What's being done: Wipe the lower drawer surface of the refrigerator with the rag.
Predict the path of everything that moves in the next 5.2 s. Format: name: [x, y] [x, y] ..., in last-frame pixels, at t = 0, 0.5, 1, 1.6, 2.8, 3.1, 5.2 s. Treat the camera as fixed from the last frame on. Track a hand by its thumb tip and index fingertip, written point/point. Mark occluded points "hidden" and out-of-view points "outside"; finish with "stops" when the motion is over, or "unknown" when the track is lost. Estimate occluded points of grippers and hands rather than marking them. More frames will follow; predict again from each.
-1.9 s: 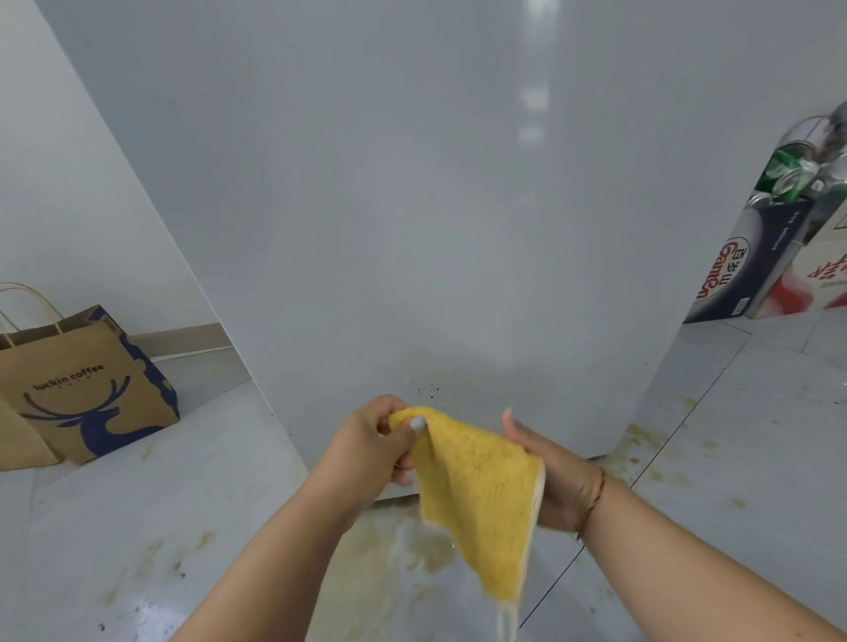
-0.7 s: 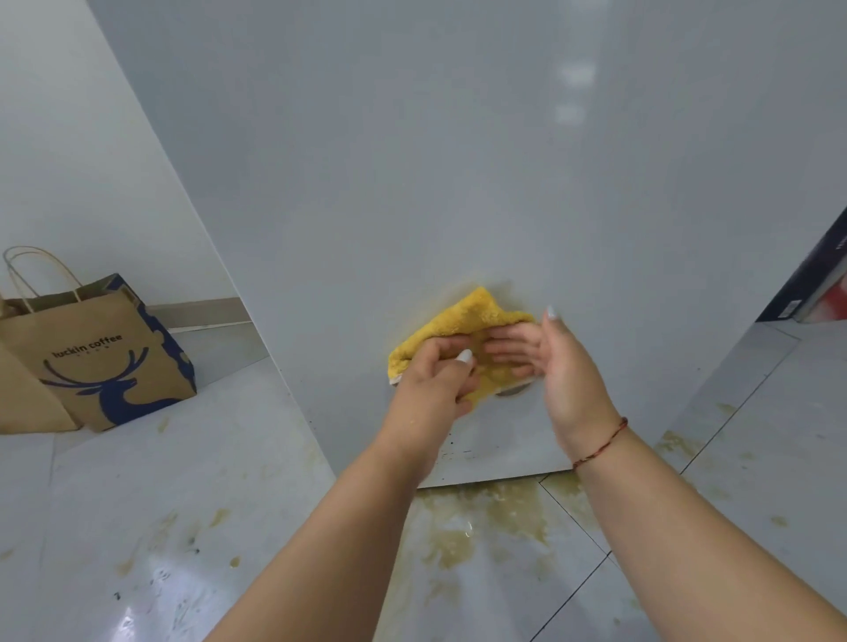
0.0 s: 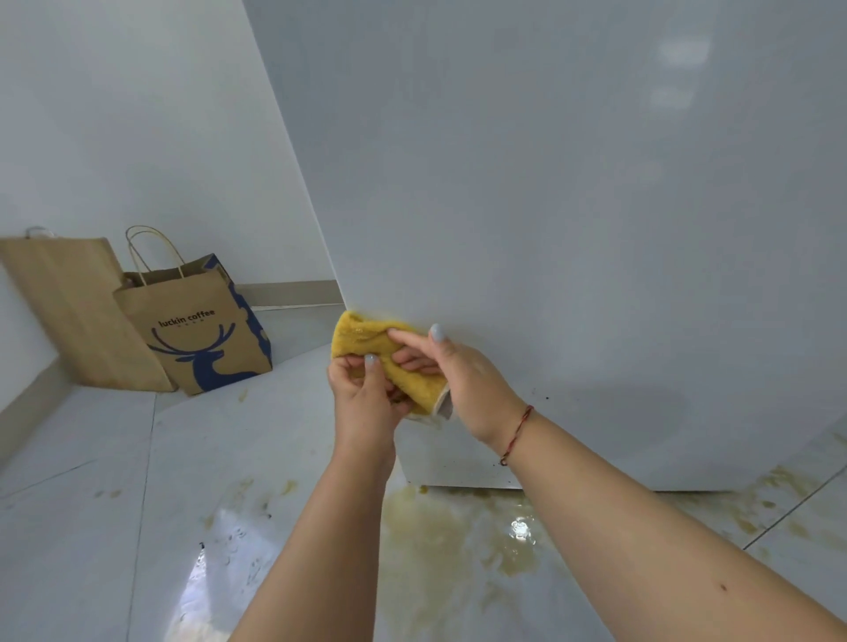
yellow and grey rag: [386, 357] [454, 397] [602, 380] outside outside [814, 392] hidden
left hand: [370, 352]/[373, 356] [460, 399]/[457, 406] [574, 373]/[594, 414] outside outside outside outside
right hand: [436, 325]/[384, 330] [518, 397]/[487, 384] [629, 420]/[616, 361] [807, 262]/outside outside [810, 335]/[831, 370] unknown

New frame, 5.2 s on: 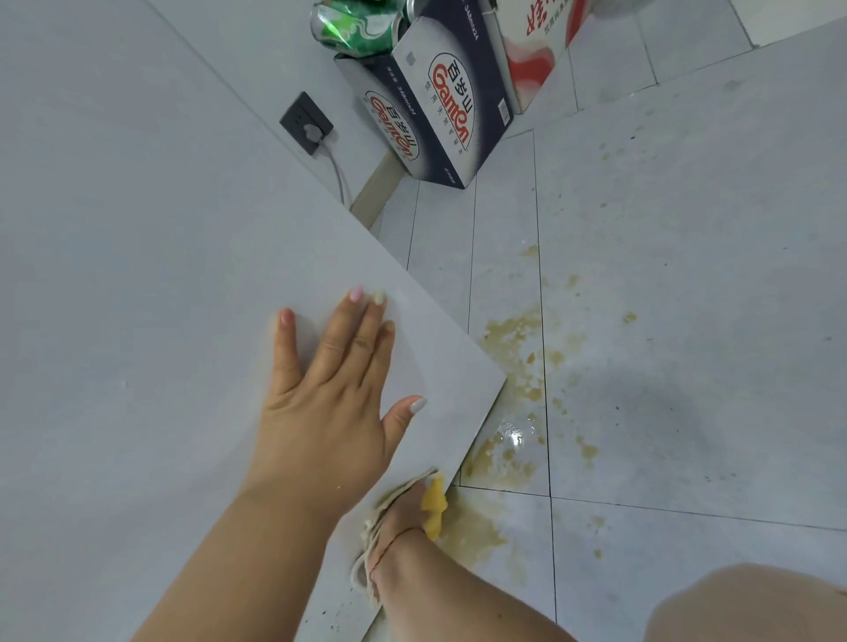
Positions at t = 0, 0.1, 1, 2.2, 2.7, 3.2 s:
yellow and grey rag: hidden hidden [448, 370] [389, 502] [316, 580] [394, 520]
left hand: [410, 386]/[369, 323] [409, 385]/[367, 322] [340, 456]/[319, 413] outside/[182, 618] outside/[127, 640] outside/[124, 638]

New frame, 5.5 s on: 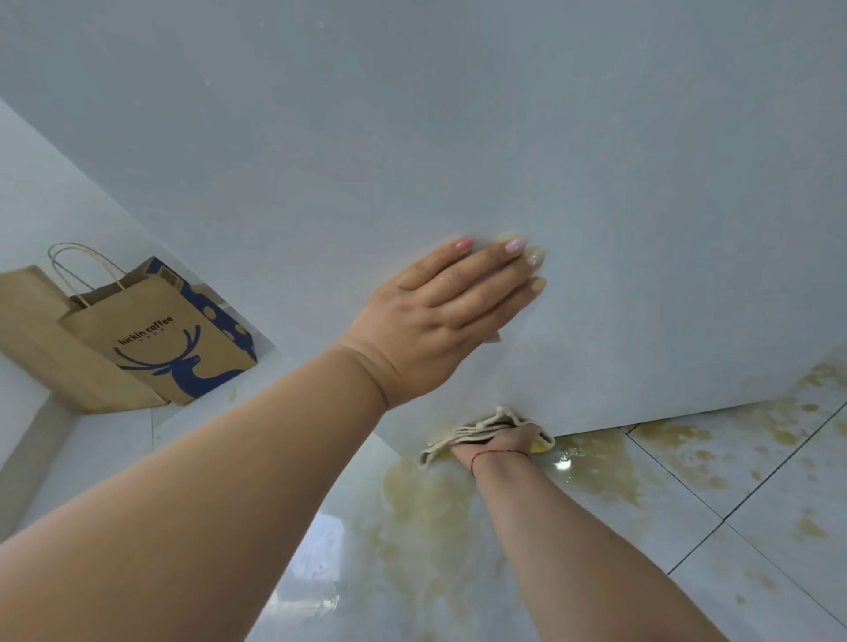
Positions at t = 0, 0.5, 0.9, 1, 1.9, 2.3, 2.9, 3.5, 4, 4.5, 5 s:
yellow and grey rag: [487, 432] [435, 388] [497, 365] [486, 405] [420, 486] [409, 485] [413, 566] [457, 523] [405, 494] [429, 488] [415, 447]
left hand: [493, 304]/[528, 265] [422, 304]/[441, 291] [345, 386]/[355, 415] [357, 421]/[393, 474] [379, 418]/[413, 439] [362, 409]/[407, 433] [366, 442]/[425, 491] [414, 484]/[387, 469] [376, 484]/[391, 494] [411, 481]/[406, 495] [403, 463]/[408, 451]
right hand: [522, 415]/[494, 402] [463, 340]/[439, 335] [550, 350]/[520, 332] [528, 363]/[485, 368] [418, 557]/[447, 492] [419, 556]/[430, 526] [391, 529]/[392, 511] [444, 469]/[436, 471] [442, 440]/[443, 470] [468, 449]/[443, 478] [489, 414]/[438, 433]

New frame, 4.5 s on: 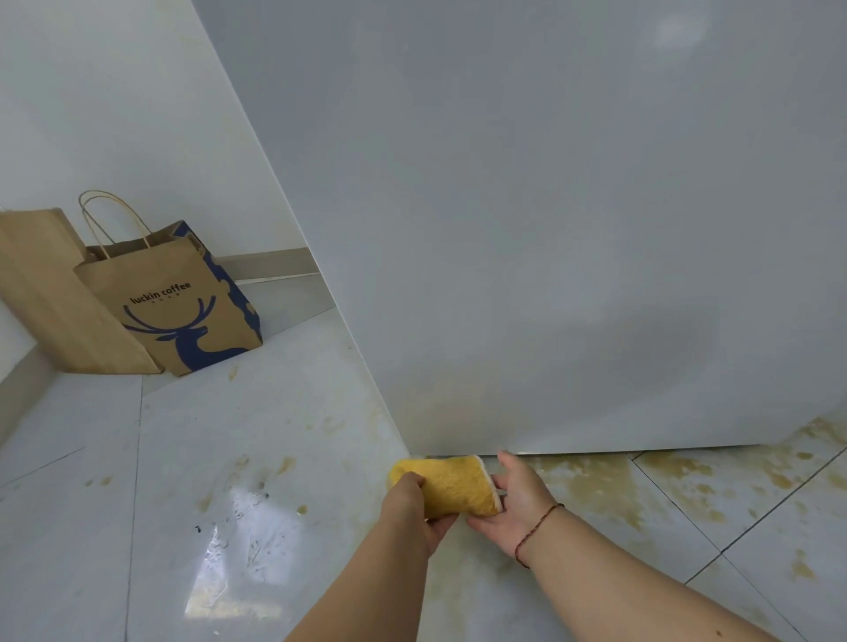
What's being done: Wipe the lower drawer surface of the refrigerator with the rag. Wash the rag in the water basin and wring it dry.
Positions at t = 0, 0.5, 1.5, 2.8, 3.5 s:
yellow and grey rag: [447, 486] [434, 444] outside hidden hidden
left hand: [429, 476]/[417, 491] [420, 458]/[423, 448] outside unknown
right hand: [493, 450]/[465, 476] [516, 419]/[458, 432] outside unknown

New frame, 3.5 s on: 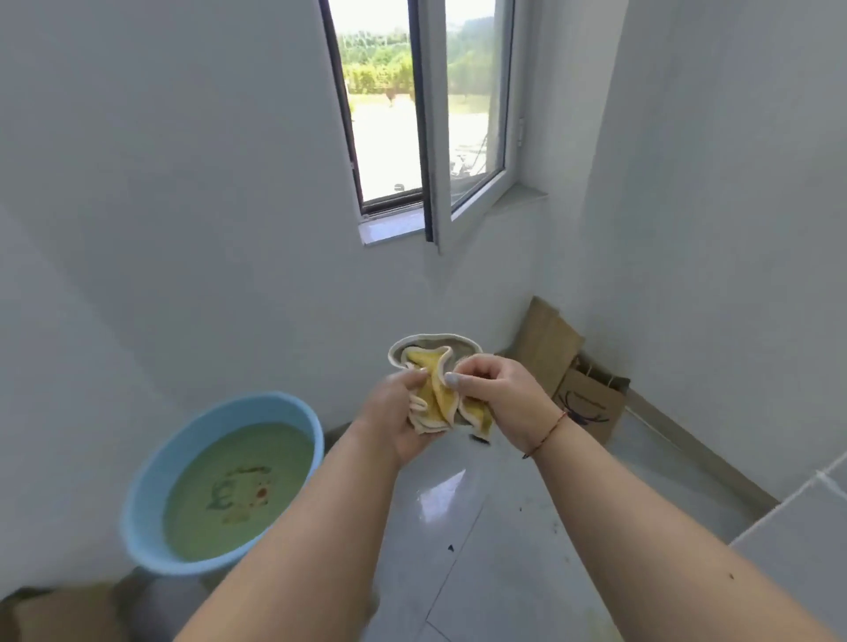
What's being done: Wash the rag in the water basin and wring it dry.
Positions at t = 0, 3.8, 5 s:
yellow and grey rag: [437, 384] [223, 470] [228, 441]
left hand: [427, 372]/[455, 373] [192, 449]/[196, 455] [213, 425]/[233, 428]
right hand: [439, 383]/[451, 382] [235, 444]/[249, 461] [211, 452]/[219, 456]

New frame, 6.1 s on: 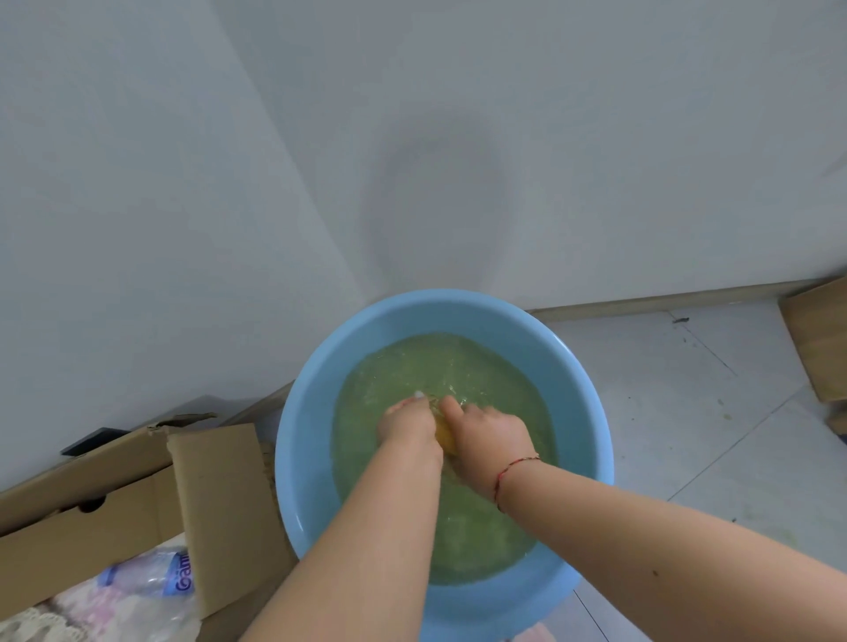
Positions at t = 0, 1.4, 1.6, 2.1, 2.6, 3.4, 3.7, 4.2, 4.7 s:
yellow and grey rag: [443, 433] [433, 429] [433, 433] [424, 404] [411, 404] [474, 463] [548, 359] [634, 365] [397, 454]
left hand: [425, 393]/[431, 399] [416, 393]/[408, 395] [413, 396]/[416, 404] [423, 375]/[435, 393] [401, 411]/[395, 390] [255, 47]/[512, 194] [423, 77]/[428, 101] unknown
right hand: [459, 436]/[449, 403] [420, 441]/[421, 431] [425, 444]/[428, 432] [438, 435]/[456, 403] [540, 316]/[532, 319] [510, 236]/[518, 252] [582, 19]/[501, 118] unknown

